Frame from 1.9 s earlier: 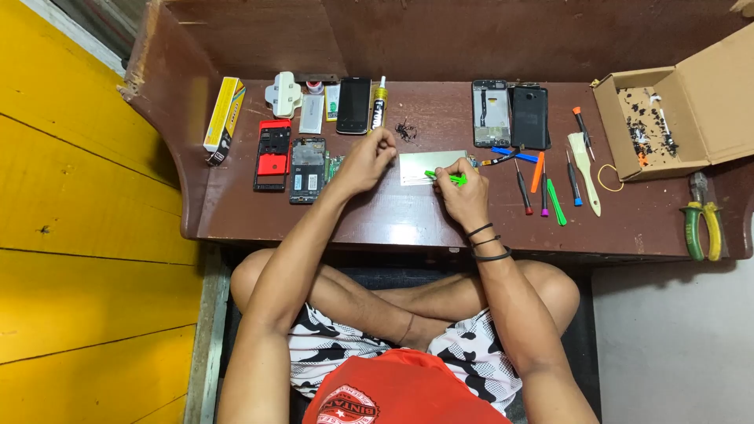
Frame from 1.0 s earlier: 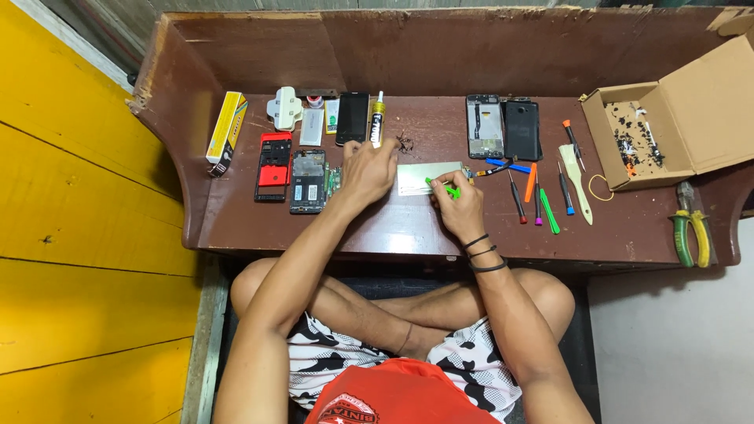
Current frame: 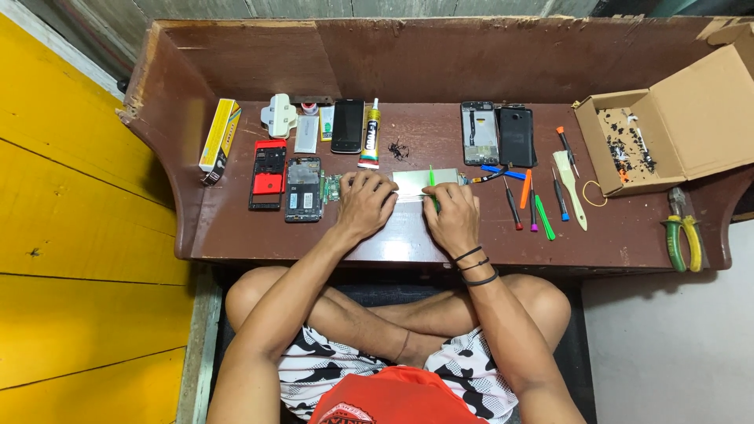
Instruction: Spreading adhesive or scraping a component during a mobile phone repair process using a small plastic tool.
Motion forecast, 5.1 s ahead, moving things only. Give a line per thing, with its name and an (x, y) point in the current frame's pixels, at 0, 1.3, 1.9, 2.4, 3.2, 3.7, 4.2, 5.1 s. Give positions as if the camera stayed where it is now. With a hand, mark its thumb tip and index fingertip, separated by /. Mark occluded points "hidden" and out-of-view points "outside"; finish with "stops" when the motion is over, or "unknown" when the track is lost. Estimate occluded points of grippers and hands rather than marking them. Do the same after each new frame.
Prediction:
left hand: (395, 194)/(396, 188) (402, 206)/(402, 190) (406, 207)/(415, 199) (405, 200)/(408, 198) (403, 198)/(405, 193) (402, 184)/(406, 193) (405, 185)/(406, 193) (407, 188)/(406, 192)

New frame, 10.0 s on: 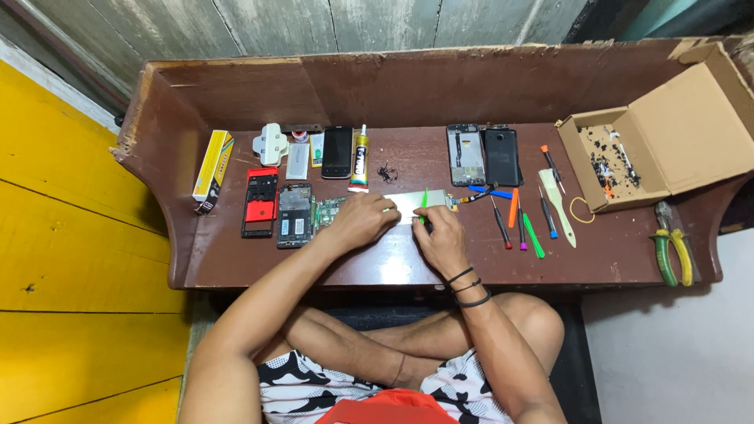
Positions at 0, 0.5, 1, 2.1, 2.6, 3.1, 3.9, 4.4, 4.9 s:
green plastic pry tool: (424, 206) (422, 204) (451, 225) (433, 238) (439, 242) (434, 225) (422, 226) stops
left hand: (392, 220)/(392, 219) (399, 219)/(397, 216) (403, 231)/(402, 225) (393, 235)/(389, 230) stops
right hand: (416, 221)/(415, 213) (418, 219)/(415, 212) (441, 244)/(440, 233) (421, 250)/(422, 240) (430, 246)/(433, 237) (429, 222)/(433, 224) (417, 219)/(421, 229) stops

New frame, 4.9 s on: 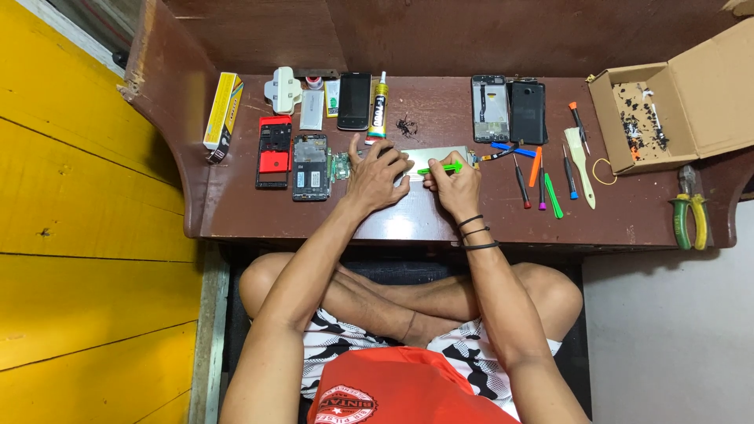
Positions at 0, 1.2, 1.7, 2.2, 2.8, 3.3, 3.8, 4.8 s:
right hand: (432, 162)/(435, 173) (434, 161)/(436, 172) (431, 163)/(433, 172) (430, 163)/(433, 173) (440, 158)/(441, 161) (448, 159)/(446, 159) (444, 158)/(446, 169) (441, 163)/(444, 175)

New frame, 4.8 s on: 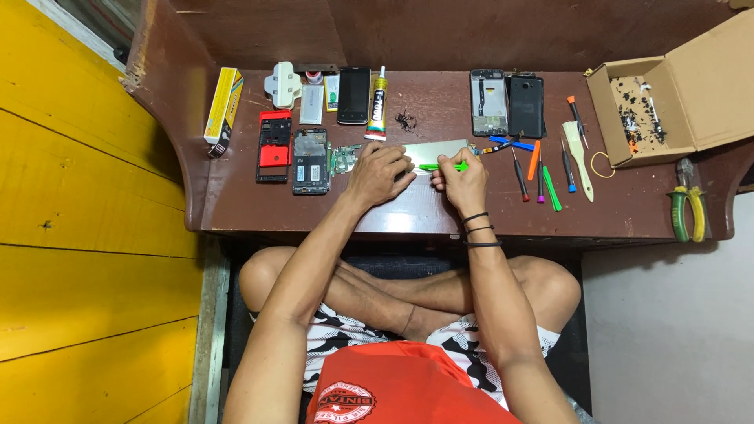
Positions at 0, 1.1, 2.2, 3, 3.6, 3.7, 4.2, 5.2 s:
left hand: (413, 171)/(408, 170) (413, 172)/(407, 169) (413, 171)/(406, 169) (412, 166)/(408, 163) (416, 157)/(414, 162) (415, 157)/(415, 161) (415, 157)/(411, 159) (410, 152)/(406, 150)

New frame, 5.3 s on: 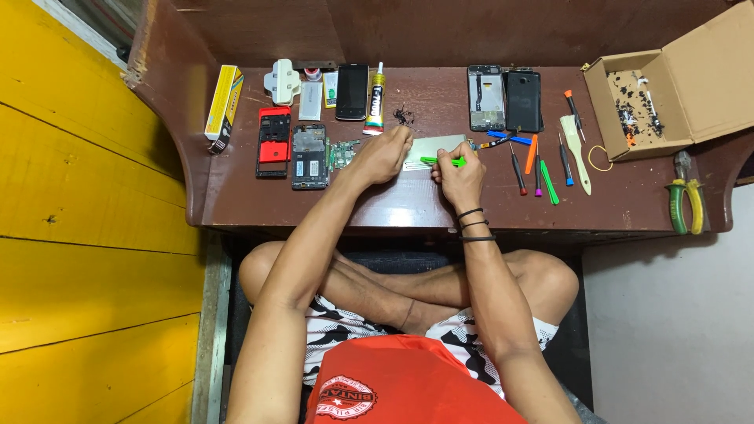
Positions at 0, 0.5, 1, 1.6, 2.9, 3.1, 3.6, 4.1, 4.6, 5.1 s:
green plastic pry tool: (443, 161) (444, 158) (453, 146) (439, 155) stops
right hand: (442, 153)/(444, 164) (442, 150)/(444, 157) (452, 144)/(450, 140) (435, 153)/(438, 153) stops

